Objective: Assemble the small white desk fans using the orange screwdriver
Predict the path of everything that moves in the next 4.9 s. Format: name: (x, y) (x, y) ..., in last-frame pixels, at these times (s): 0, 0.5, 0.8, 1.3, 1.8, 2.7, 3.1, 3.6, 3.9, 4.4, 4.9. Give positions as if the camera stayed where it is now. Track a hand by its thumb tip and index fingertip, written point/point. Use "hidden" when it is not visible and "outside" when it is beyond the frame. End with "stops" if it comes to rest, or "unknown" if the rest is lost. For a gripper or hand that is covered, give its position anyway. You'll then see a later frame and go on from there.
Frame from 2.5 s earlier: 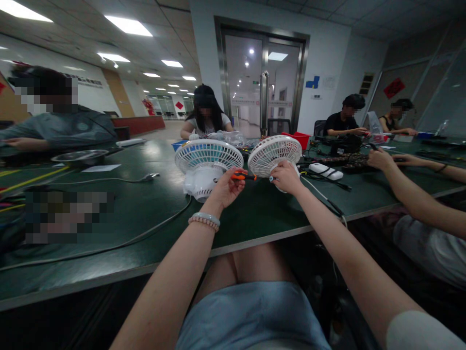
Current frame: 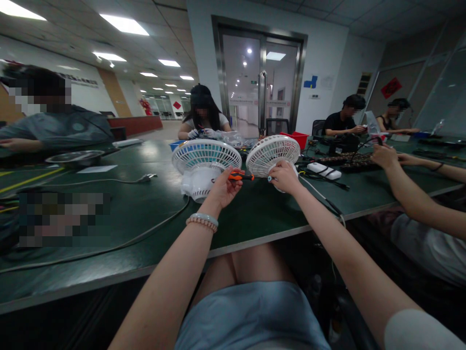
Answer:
left hand: (232, 167)/(238, 170) (228, 168)/(239, 167) (230, 172)/(239, 166) (230, 172)/(240, 166) (230, 171)/(238, 167) (232, 171)/(242, 170) (232, 170)/(247, 168) (233, 169)/(245, 169) (233, 168)/(244, 169) (232, 168)/(244, 167) (241, 182)/(243, 180)

